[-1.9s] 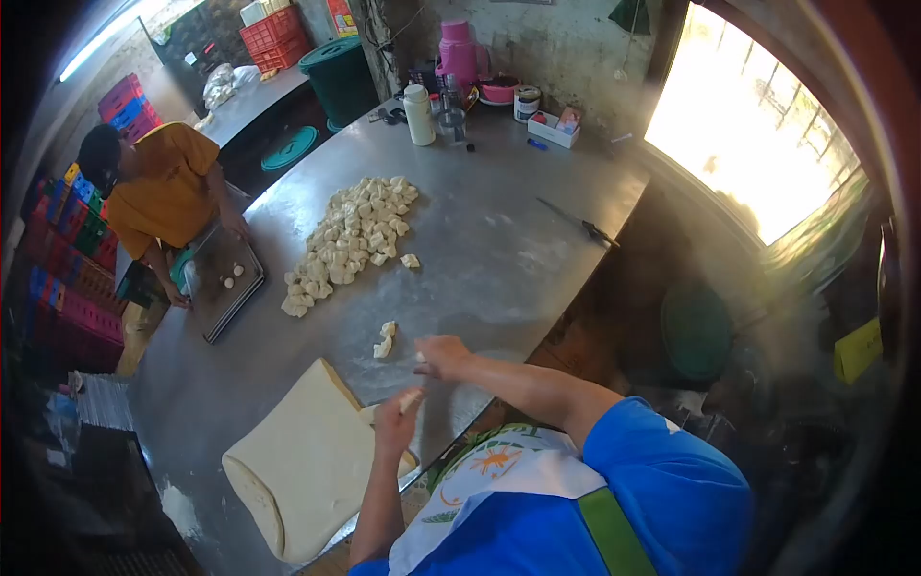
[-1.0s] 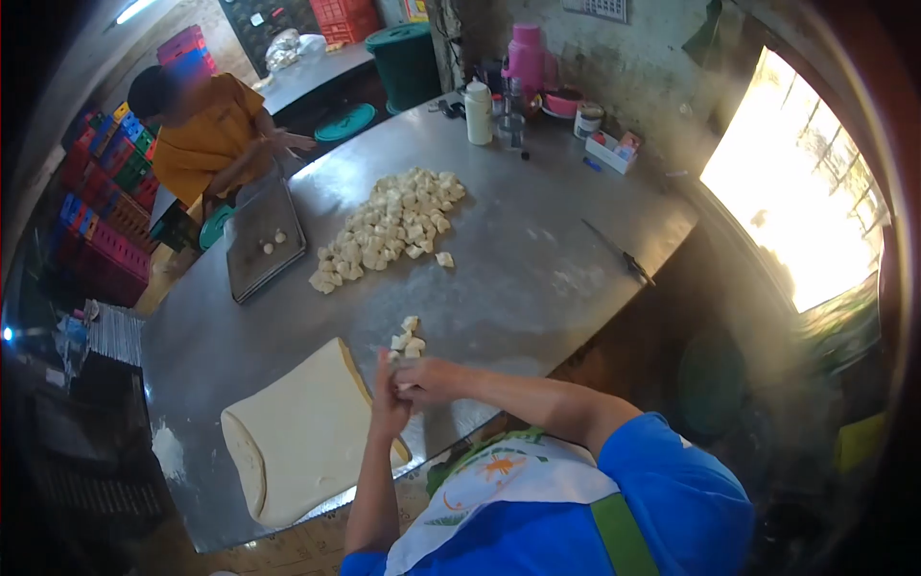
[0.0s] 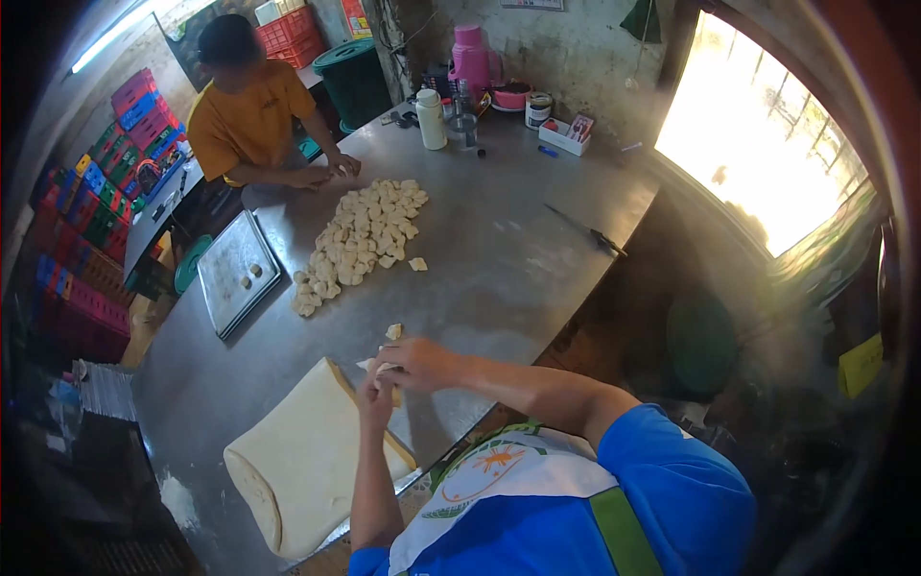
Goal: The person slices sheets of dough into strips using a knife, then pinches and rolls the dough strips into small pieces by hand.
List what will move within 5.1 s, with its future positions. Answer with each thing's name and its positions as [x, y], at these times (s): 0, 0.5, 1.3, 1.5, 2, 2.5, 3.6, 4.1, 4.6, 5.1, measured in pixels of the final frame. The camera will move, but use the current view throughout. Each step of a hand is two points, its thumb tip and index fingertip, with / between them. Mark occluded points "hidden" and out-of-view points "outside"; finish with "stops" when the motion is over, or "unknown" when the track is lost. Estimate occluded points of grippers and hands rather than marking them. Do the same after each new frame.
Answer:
dough strip: [386, 374] [424, 386] [384, 363] [398, 366] [399, 379] [397, 372] [448, 389] [399, 370] hidden hidden
left hand: [391, 379]/[392, 363] [428, 389]/[434, 381] [389, 362]/[364, 321] [402, 377]/[402, 356] [414, 380]/[407, 365] [404, 376]/[406, 367] [438, 396]/[445, 382] [399, 383]/[401, 369] [386, 382]/[364, 365] [372, 333]/[350, 322]
right hand: [385, 395]/[377, 377] [416, 362]/[422, 347] [392, 380]/[383, 357] [395, 378]/[392, 356] [412, 358]/[411, 341] [393, 377]/[396, 363] [426, 356]/[429, 342] [386, 376]/[390, 362] [444, 378]/[424, 341] [434, 247]/[430, 216]

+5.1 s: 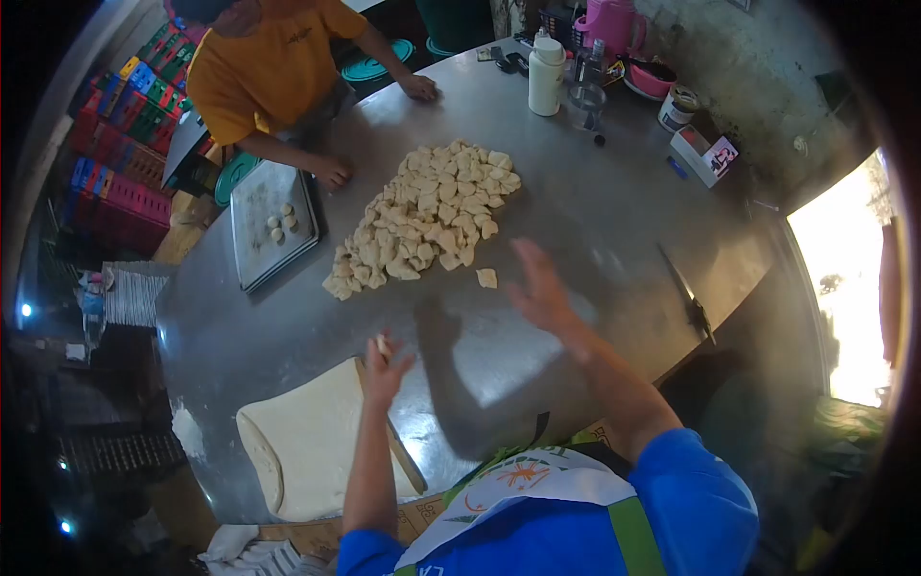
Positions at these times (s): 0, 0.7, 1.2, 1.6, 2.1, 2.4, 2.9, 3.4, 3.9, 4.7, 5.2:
black-handled knife: [689, 297] [619, 318] [378, 427] [360, 402] [421, 532] [341, 401] [402, 494] [332, 416] [374, 470] [320, 387] [423, 528]
left hand: [412, 358]/[388, 334] [388, 415]/[379, 401] [269, 460]/[262, 457] [269, 456]/[262, 451] [275, 484]/[267, 483] [271, 484]/[266, 482] [274, 479]/[269, 474] [272, 482]/[267, 476] [273, 477]/[269, 472] [276, 477]/[271, 475] [275, 471]/[269, 464]
right hand: [514, 285]/[519, 243] [608, 349]/[608, 348] [391, 473]/[387, 444] [368, 430]/[358, 402] [436, 564]/[429, 542] [358, 437]/[346, 410] [416, 530]/[405, 503] [353, 457]/[342, 430] [391, 504]/[376, 479] [332, 417]/[320, 390] [440, 565]/[428, 540]

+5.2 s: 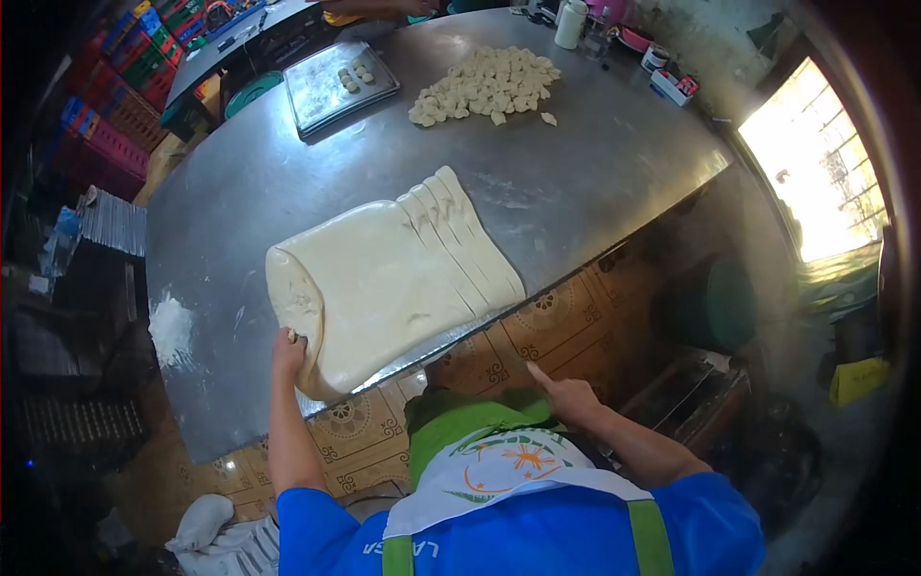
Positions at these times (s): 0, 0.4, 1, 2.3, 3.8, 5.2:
black-handled knife: [518, 356] [379, 197] [490, 351] [563, 308] [353, 303] [353, 303]
left hand: [303, 337]/[292, 332] [304, 340]/[295, 341] [302, 336]/[291, 330] [117, 196]/[118, 185] [325, 382]/[332, 385] [707, 390]/[723, 378]
right hand: [550, 400]/[530, 366] [393, 226]/[385, 202] [530, 394]/[508, 360] [583, 349]/[580, 318] [444, 332]/[437, 324] [703, 258]/[669, 261]

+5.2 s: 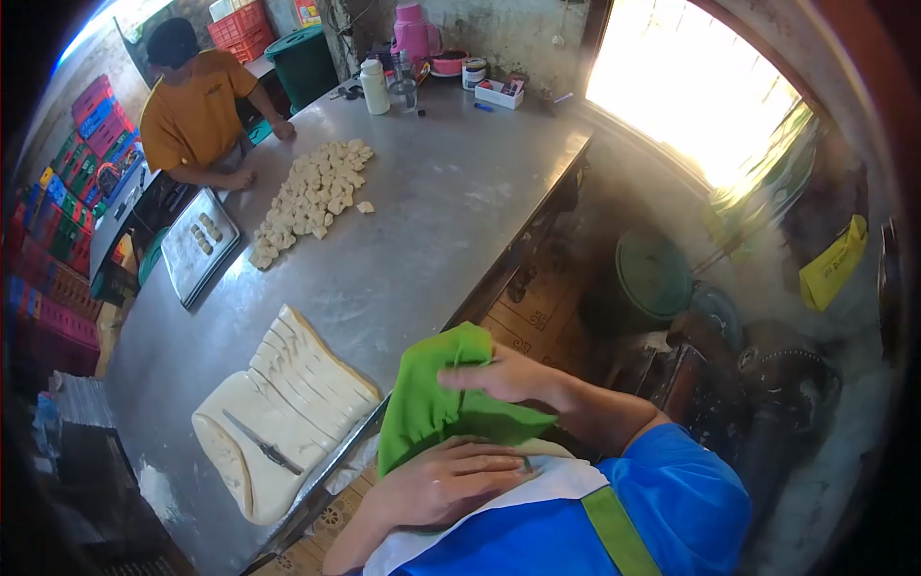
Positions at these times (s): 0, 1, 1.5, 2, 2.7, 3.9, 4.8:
dough strip: [288, 409] [288, 409] [288, 409] [288, 409] [296, 401] [350, 309] [364, 299]
left hand: [488, 492]/[510, 474] [383, 558]/[399, 552] [390, 469]/[385, 464] [373, 511]/[371, 516] [251, 415]/[246, 403] [337, 333]/[322, 306] [353, 258]/[353, 243]
right hand: [456, 343]/[426, 358] outside [415, 434]/[403, 453] [387, 421]/[388, 413] [255, 377]/[253, 368] [387, 249]/[391, 230] [352, 254]/[346, 237]

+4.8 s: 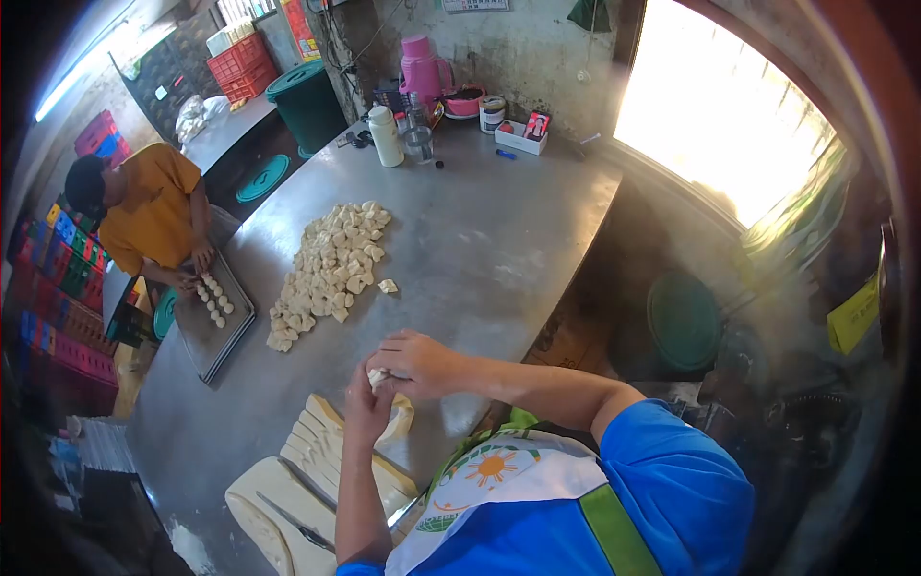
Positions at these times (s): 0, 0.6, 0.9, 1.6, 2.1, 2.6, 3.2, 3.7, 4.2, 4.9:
dough strip: [399, 413] [419, 409] [396, 401] [413, 397] [399, 400] [401, 406] [401, 414] [394, 422] [393, 419] [373, 415]
left hand: [385, 380]/[383, 364] [406, 393]/[390, 370] [401, 395]/[399, 382] [416, 401]/[416, 385] [400, 393]/[403, 387] [394, 389]/[386, 368] [388, 395]/[386, 383] [390, 417]/[378, 390] [400, 421]/[392, 402] [386, 421]/[382, 405]
right hand: [385, 390]/[376, 371] [406, 381]/[407, 364] [388, 400]/[387, 387] [403, 374]/[406, 363] [391, 400]/[385, 382] [394, 407]/[389, 389] [395, 413]/[387, 395] [393, 394]/[395, 378] [393, 384]/[396, 366] [387, 397]/[388, 377]

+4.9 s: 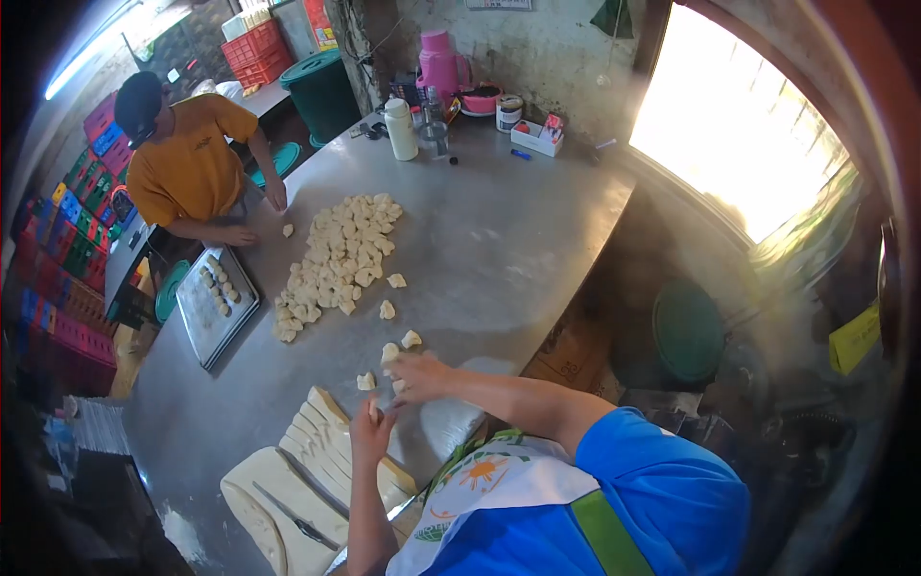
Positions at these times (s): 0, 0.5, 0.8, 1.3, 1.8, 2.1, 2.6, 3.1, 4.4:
dough strip: [377, 410] [379, 394] [397, 406] [405, 402] [403, 406] [383, 399] [387, 403] [405, 391] [418, 381]
left hand: [390, 417]/[386, 401] [386, 394]/[387, 385] [410, 411]/[398, 385] [408, 404]/[408, 407] [405, 402]/[406, 400] [388, 400]/[370, 370] [397, 404]/[389, 386] [408, 395]/[408, 392] [424, 386]/[429, 377]
right hand: [392, 393]/[394, 373] [380, 403]/[378, 389] [408, 376]/[413, 360] [391, 381]/[400, 369] [393, 381]/[397, 364] [390, 405]/[385, 385] [398, 377]/[402, 360] [397, 375]/[399, 359] [410, 363]/[415, 351]

